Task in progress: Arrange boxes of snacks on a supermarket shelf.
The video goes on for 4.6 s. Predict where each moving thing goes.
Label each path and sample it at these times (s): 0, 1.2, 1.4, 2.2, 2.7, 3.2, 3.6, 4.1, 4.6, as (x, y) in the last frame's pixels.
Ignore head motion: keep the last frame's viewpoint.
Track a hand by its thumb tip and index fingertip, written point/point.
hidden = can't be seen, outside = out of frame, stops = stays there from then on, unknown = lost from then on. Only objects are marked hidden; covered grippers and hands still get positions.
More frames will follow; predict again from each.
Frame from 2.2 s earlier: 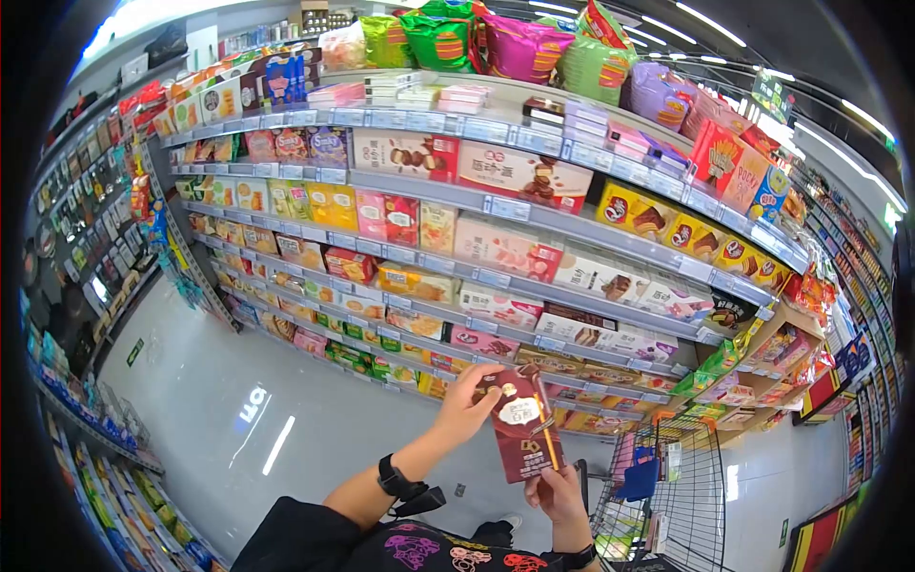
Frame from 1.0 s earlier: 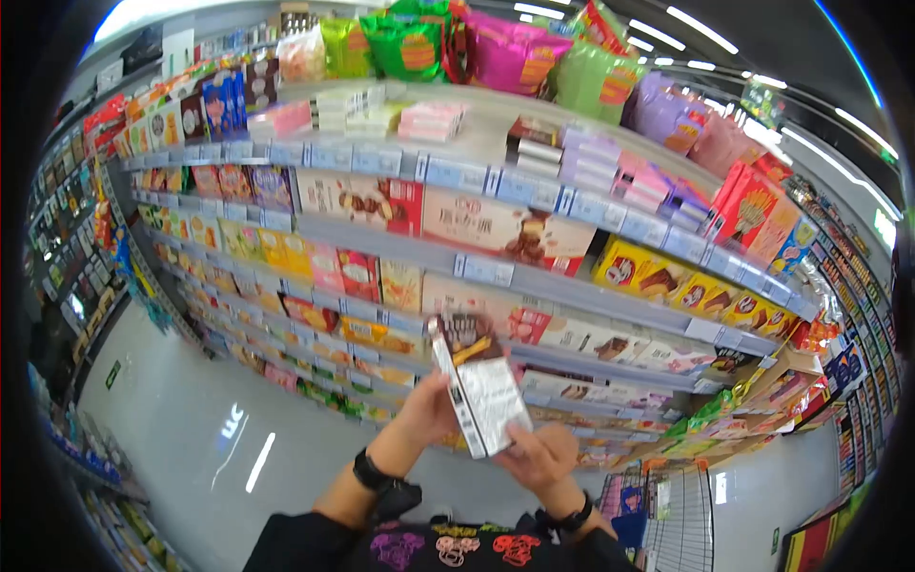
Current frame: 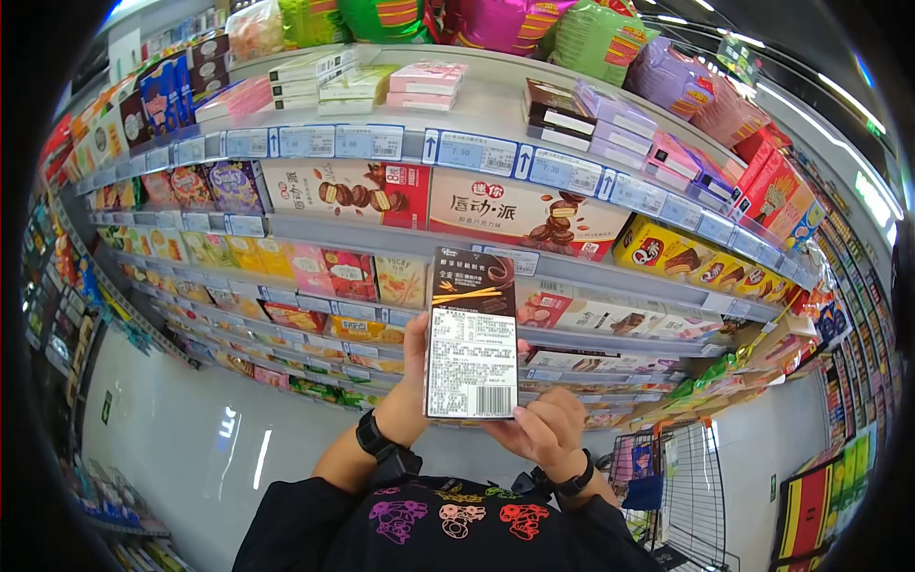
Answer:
dark brown Pejoy box: (473, 335) (601, 66) (602, 66) (578, 79) (580, 80) stops
left hand: (419, 305)/(505, 299) (568, 99)/(543, 13) (566, 81)/(563, 13) (538, 111)/(537, 52) (542, 112)/(539, 61) (543, 115)/(533, 83) (548, 118)/(530, 73) (584, 138)/(573, 74) (647, 522)/(665, 516)
right hand: (484, 413)/(519, 411) (605, 149)/(654, 92) (603, 109)/(615, 94) (584, 127)/(610, 97) (584, 128)/(615, 91) (588, 124)/(617, 91) (607, 125)/(631, 90) (595, 375)/(597, 346) (615, 549)/(631, 543)

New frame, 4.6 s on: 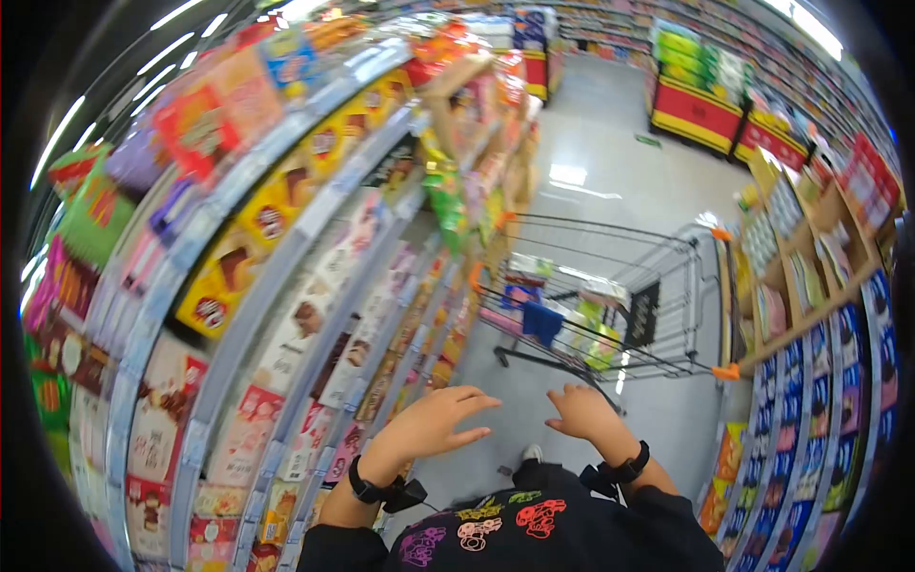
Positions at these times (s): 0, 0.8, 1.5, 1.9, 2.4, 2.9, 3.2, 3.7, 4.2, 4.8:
green and white Pocky box: (530, 267) (530, 267) (530, 262) (531, 264) (550, 241) (598, 209) (552, 235) (326, 427) (251, 537) (222, 547)
left hand: (485, 432)/(498, 403) (540, 271)/(538, 270) (515, 263)/(503, 262) (516, 273)/(506, 268) (535, 253)/(528, 242) (578, 235)/(575, 235) (535, 279)/(529, 275) (323, 491)/(318, 476) (257, 569)/(232, 548) (214, 562)/(206, 543)
right hand: (549, 425)/(556, 401) (586, 296)/(587, 293) (547, 270)/(556, 278) (546, 259)/(550, 269) (572, 246)/(574, 240) (619, 221)/(623, 199) (576, 268)/(564, 242) (373, 442)/(359, 418) (289, 539)/(269, 519) (215, 523)/(219, 533)

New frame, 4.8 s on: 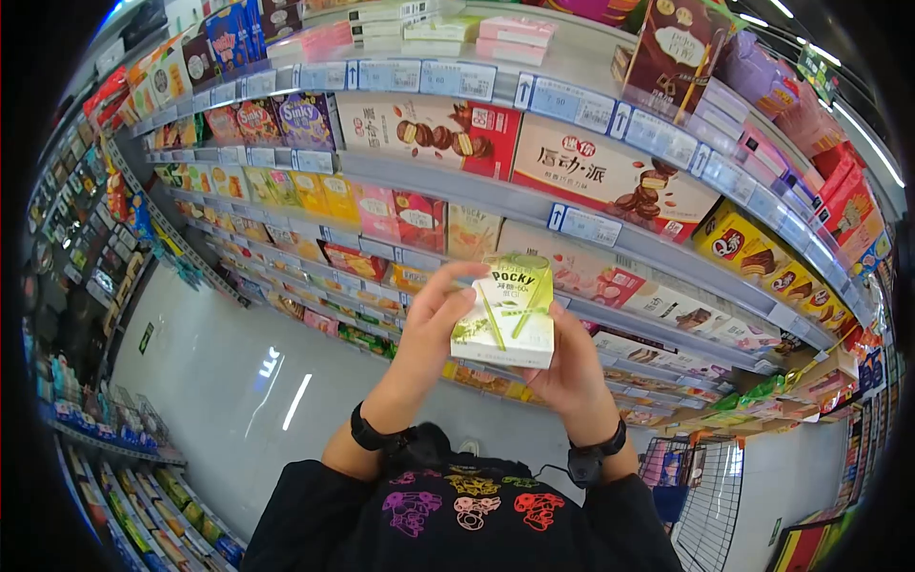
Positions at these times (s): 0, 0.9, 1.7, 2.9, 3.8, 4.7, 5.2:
green and white Pocky box: (505, 309) (451, 98) outside outside outside outside outside
left hand: (469, 293)/(484, 269) (376, 135)/(369, 70) (386, 13)/(388, 2) (395, 34)/(402, 28) (397, 34)/(401, 31) (409, 30)/(399, 28) (414, 23)/outside
right hand: (553, 303)/(512, 293) (451, 194)/(462, 149) (430, 16)/outside (438, 29)/(462, 13) (439, 34)/(461, 28) (430, 16)/outside (197, 369)/(233, 447)

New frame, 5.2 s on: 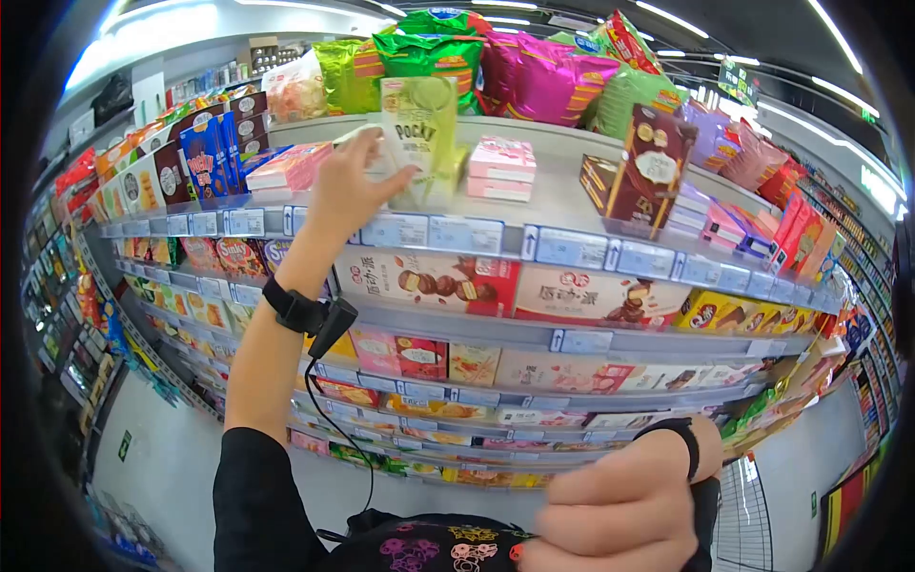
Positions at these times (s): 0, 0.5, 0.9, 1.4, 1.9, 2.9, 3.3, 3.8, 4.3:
green and white Pocky box: hidden hidden hidden hidden hidden (680, 566) (680, 566) (686, 564) (706, 569)
left hand: (418, 174)/(387, 141) (467, 334)/(468, 305) unknown

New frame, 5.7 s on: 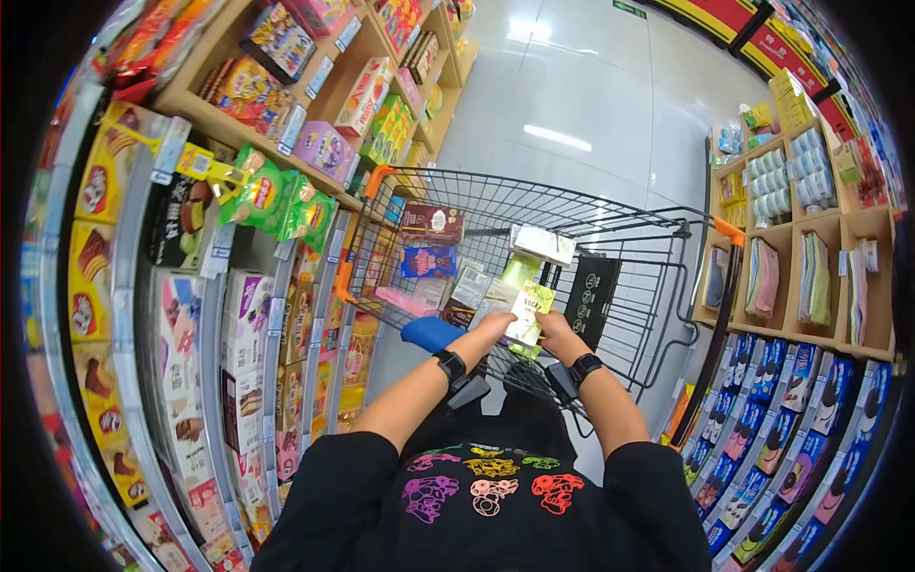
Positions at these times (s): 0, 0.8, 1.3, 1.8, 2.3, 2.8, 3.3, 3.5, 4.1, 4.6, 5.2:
dark brown Pejoy box: (432, 222) (432, 222) (433, 222) (451, 232) (491, 290) (542, 298) (600, 388) (579, 392) (332, 554) outside outside
reddish-brown snack box: hidden hidden hidden hidden (459, 280) (478, 290) (478, 290) (478, 290) hidden hidden hidden
left hand: (516, 317)/(518, 318) (427, 238)/(416, 241) (414, 233)/(407, 228) (420, 241)/(422, 230) (461, 304)/(463, 286) (520, 318)/(502, 285) (576, 426)/(573, 390) (561, 434)/(552, 400) outside/(332, 571) outside outside
right hand: (532, 312)/(530, 310) (509, 282)/(525, 279) (454, 221)/(471, 227) (470, 247)/(477, 247) (515, 306)/(516, 308) (579, 309)/(578, 301) (638, 356)/(625, 346) (602, 379)/(589, 369) (356, 559)/(342, 542) outside outside

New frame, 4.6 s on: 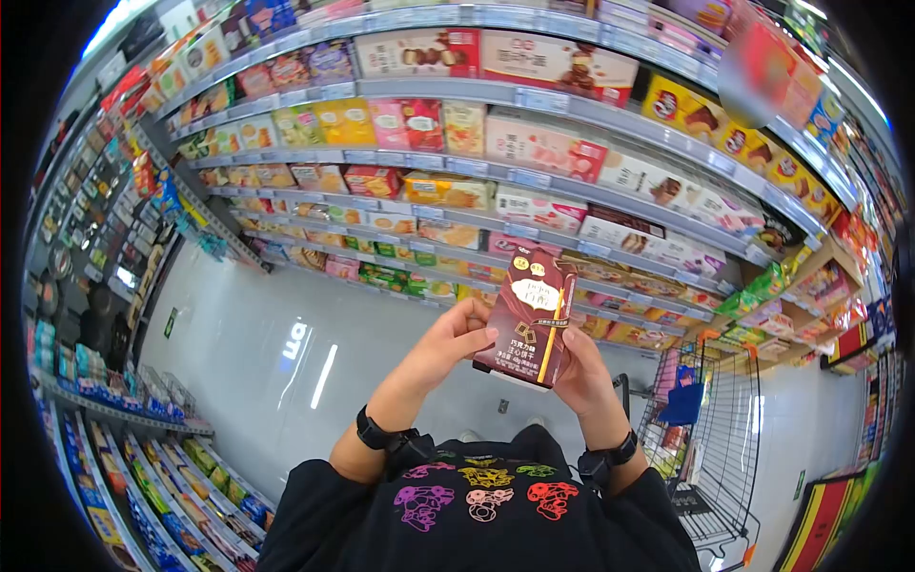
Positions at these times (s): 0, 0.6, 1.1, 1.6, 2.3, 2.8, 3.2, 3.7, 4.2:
dark brown Pejoy box: (529, 316) (441, 200) (445, 123) (428, 91) (453, 73) (480, 76) (508, 73) (523, 60) (528, 35)
left hand: (493, 332)/(490, 323) (417, 223)/(410, 218) (425, 143)/(418, 138) (399, 108)/(402, 103) (414, 86)/(430, 82) (439, 84)/(453, 84) (464, 94)/(480, 81) (484, 68)/(535, 74) (485, 34)/(541, 44)
right hand: (565, 330)/(543, 317) (472, 223)/(460, 208) (470, 145)/(461, 135) (447, 108)/(450, 102) (484, 80)/(486, 78) (513, 84)/(510, 82) (538, 96)/(544, 87) (511, 97)/(534, 56) (533, 94)/(538, 46)

